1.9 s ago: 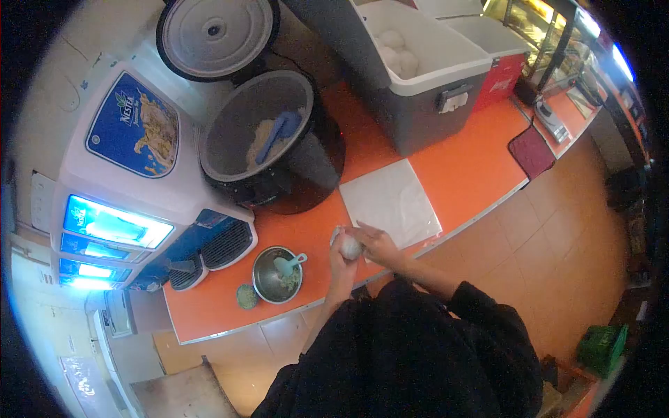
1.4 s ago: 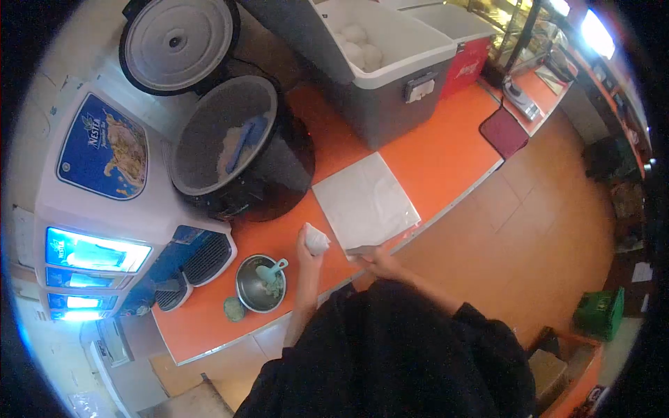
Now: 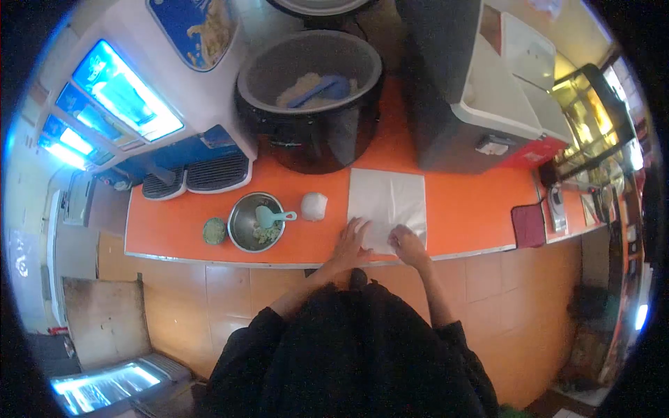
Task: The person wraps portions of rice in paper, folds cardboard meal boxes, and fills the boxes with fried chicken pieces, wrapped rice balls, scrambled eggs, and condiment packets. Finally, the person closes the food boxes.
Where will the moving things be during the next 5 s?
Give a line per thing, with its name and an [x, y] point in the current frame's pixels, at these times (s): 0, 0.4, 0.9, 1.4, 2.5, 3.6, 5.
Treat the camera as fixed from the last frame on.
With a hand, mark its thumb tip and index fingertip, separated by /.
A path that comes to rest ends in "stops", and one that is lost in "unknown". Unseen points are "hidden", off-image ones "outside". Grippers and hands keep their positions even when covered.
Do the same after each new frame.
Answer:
green rice portion: [214, 230] [214, 230] [214, 230] [201, 222] hidden hidden [361, 217]
white wrapping paper sheet: [387, 209] [388, 250] [378, 217] [387, 211] stops
small blue rice mold cup: [214, 231] [214, 231] [214, 231] [201, 223] [388, 214] [371, 220] [223, 210]
left hand: [375, 250]/[368, 223] [349, 270]/[347, 252] [219, 243]/[192, 233] [214, 232]/[191, 215] [376, 269]/[381, 252] [357, 266]/[359, 263] [212, 233]/[206, 233]
right hand: [391, 241]/[392, 240] [405, 217]/[404, 215] [403, 200]/[406, 197] [381, 225]/[389, 208] [378, 221]/[391, 200] [366, 223]/[383, 204] [352, 214]/[351, 201]

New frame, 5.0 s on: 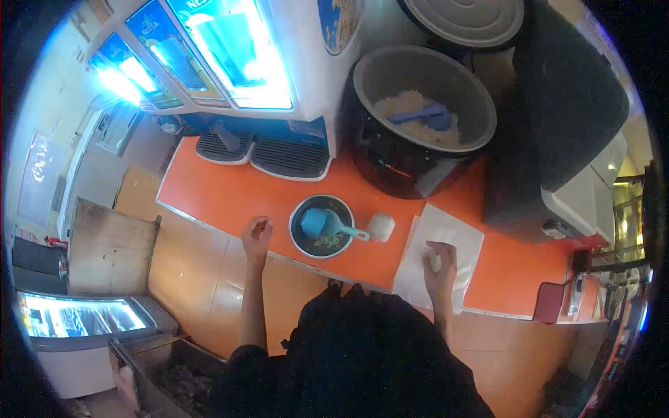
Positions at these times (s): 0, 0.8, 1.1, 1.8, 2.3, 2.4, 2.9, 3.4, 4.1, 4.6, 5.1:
green rice portion: [434, 262] [447, 261] [447, 261] [447, 261] hidden hidden hidden hidden hidden [435, 288] [433, 275]
white wrapping paper sheet: [439, 257] [439, 261] [443, 258] [432, 255] [416, 260] [419, 260] [418, 251] [418, 257] [423, 271] [414, 276] [416, 264]
steel mixing bowl: [321, 226] [274, 204] [281, 202] stops
teal rice paddle: [341, 227] [290, 201] [296, 197] stops
left hand: [273, 224]/[267, 222] [253, 227]/[247, 225] [408, 295]/[417, 259] [418, 242]/[412, 244] [384, 249]/[376, 244] [371, 252]/[365, 252] [419, 247]/[422, 239] [435, 250]/[443, 248] [418, 281]/[434, 271] [416, 294]/[429, 279] [403, 275]/[409, 268]
right hand: [428, 257]/[431, 244] [433, 308]/[438, 300] [443, 299]/[445, 295] [467, 270]/[465, 273] [422, 280]/[423, 267] [415, 282]/[422, 262] [428, 287]/[437, 263] [430, 286]/[443, 265] [443, 281]/[446, 265] [448, 291]/[451, 278] [442, 283]/[441, 282]

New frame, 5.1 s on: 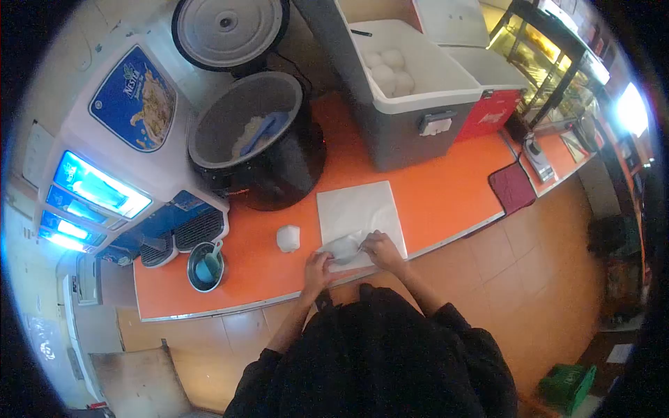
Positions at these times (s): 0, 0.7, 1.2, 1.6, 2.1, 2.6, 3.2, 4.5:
paper-wrapped rice ball: [289, 238] [289, 238] [289, 238] [289, 238] [289, 238] [291, 240] [496, 260] [609, 238]
white wrapping paper sheet: [344, 248] [344, 241] [349, 234] [326, 246] [272, 268] [260, 283] [447, 234] [610, 212]
left hand: [328, 264]/[328, 255] [332, 247]/[330, 241] [337, 247]/[338, 235] [333, 242]/[327, 234] [263, 261]/[276, 251] [256, 270]/[253, 274] [454, 218]/[444, 220] [613, 209]/[611, 213]
right hand: [366, 248]/[365, 248] [357, 236]/[357, 231] [361, 249]/[359, 233] [345, 245]/[332, 232] [287, 271]/[278, 259] [274, 247]/[285, 224] [497, 257]/[496, 245] [612, 234]/[610, 238]

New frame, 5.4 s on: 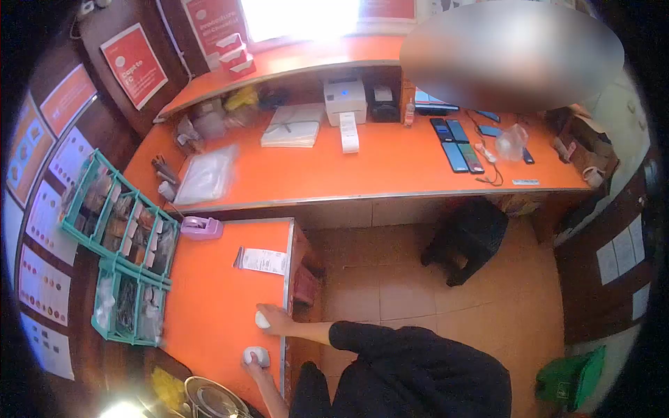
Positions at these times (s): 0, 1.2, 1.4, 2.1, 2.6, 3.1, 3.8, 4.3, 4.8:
left hand: [251, 353]/[247, 351] [361, 175]/[352, 169] [362, 174]/[352, 169] [343, 151]/[324, 152] [356, 164]/[346, 156] [336, 251]/[334, 255] outside unknown
right hand: [262, 330]/[259, 305] [435, 137]/[444, 126] [435, 136]/[444, 127] [417, 128]/[417, 122] [412, 134]/[411, 131] [390, 148]/[388, 148] [370, 416]/[370, 414] unknown

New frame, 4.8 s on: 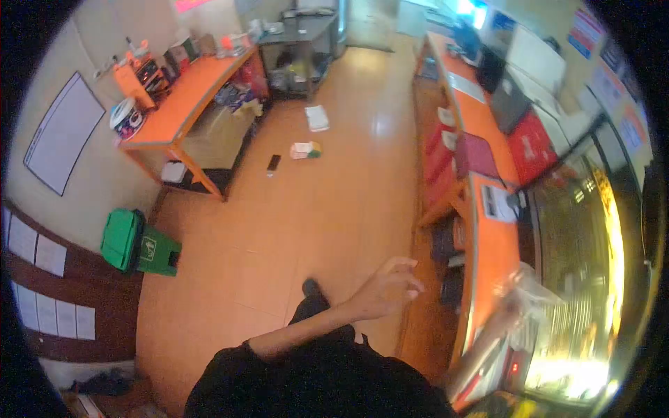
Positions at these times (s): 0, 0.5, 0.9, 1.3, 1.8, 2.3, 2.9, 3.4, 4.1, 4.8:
red and white cardboard meal box: hidden hidden hidden [180, 61] [180, 61] [178, 60] [191, 57] [191, 56] [263, 15] [380, 51]
red and white cardboard meal box: hidden hidden hidden [179, 60] [179, 60] [178, 60] [191, 56] [189, 53] [265, 14] [383, 50]
left hand: [414, 296]/[417, 286] [322, 120]/[325, 108] [326, 84]/[331, 70] [296, 54]/[296, 44] [253, 50]/[253, 42] [217, 78]/[216, 77] [203, 68]/[196, 65] [204, 71]/[198, 67] [252, 19]/[255, 8] [364, 52]/[384, 46]
right hand: [512, 292]/[511, 293] [346, 112]/[352, 110] [324, 70]/[322, 70] [276, 29]/[271, 34] [227, 39]/[226, 41] [184, 64]/[182, 64] [197, 64]/[195, 65] [195, 58]/[194, 58] [272, 23]/[272, 23] [377, 52]/[381, 56]

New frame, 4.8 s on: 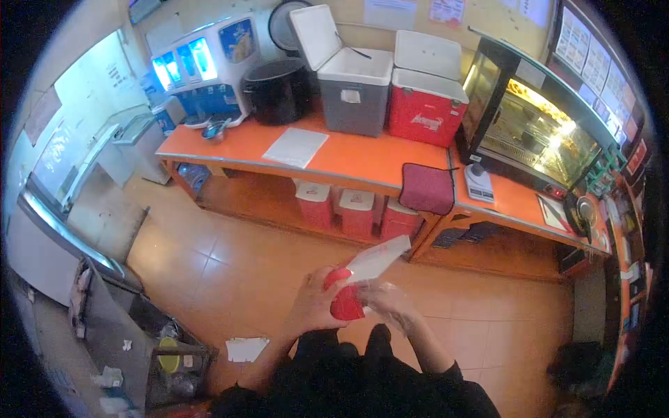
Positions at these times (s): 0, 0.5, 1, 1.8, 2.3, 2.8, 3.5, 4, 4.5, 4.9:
red and white cardboard meal box: [350, 287] [290, 170] [354, 146] stops
red and white cardboard meal box: [358, 282] [458, 146] [389, 145] [390, 143] [390, 143] [390, 143] [390, 143] [388, 151] [403, 151] [504, 185]
paper-wrapped rice ball: hidden hidden hidden [364, 71] [362, 84] [370, 46] [367, 118] [345, 162] [351, 158] [354, 153]
paper-wrapped rice ball: hidden hidden hidden hidden hidden [368, 53] [403, 123] [387, 161] [393, 164] [490, 195]
left hand: [347, 319]/[347, 277] [314, 209]/[297, 188] [357, 163]/[337, 152] [362, 58]/[359, 66] [360, 77]/[364, 84] [365, 37]/[367, 46] [374, 109]/[372, 109] [358, 162]/[358, 156] [359, 156]/[351, 150] [370, 152]/[357, 148]
right hand: [357, 294]/[351, 285] [454, 152]/[449, 151] [375, 163]/[378, 161] [415, 132]/[415, 130] [422, 142]/[423, 144] [409, 71]/[407, 74] [406, 110]/[402, 119] [393, 143]/[397, 141] [414, 143]/[411, 140] [528, 189]/[524, 187]

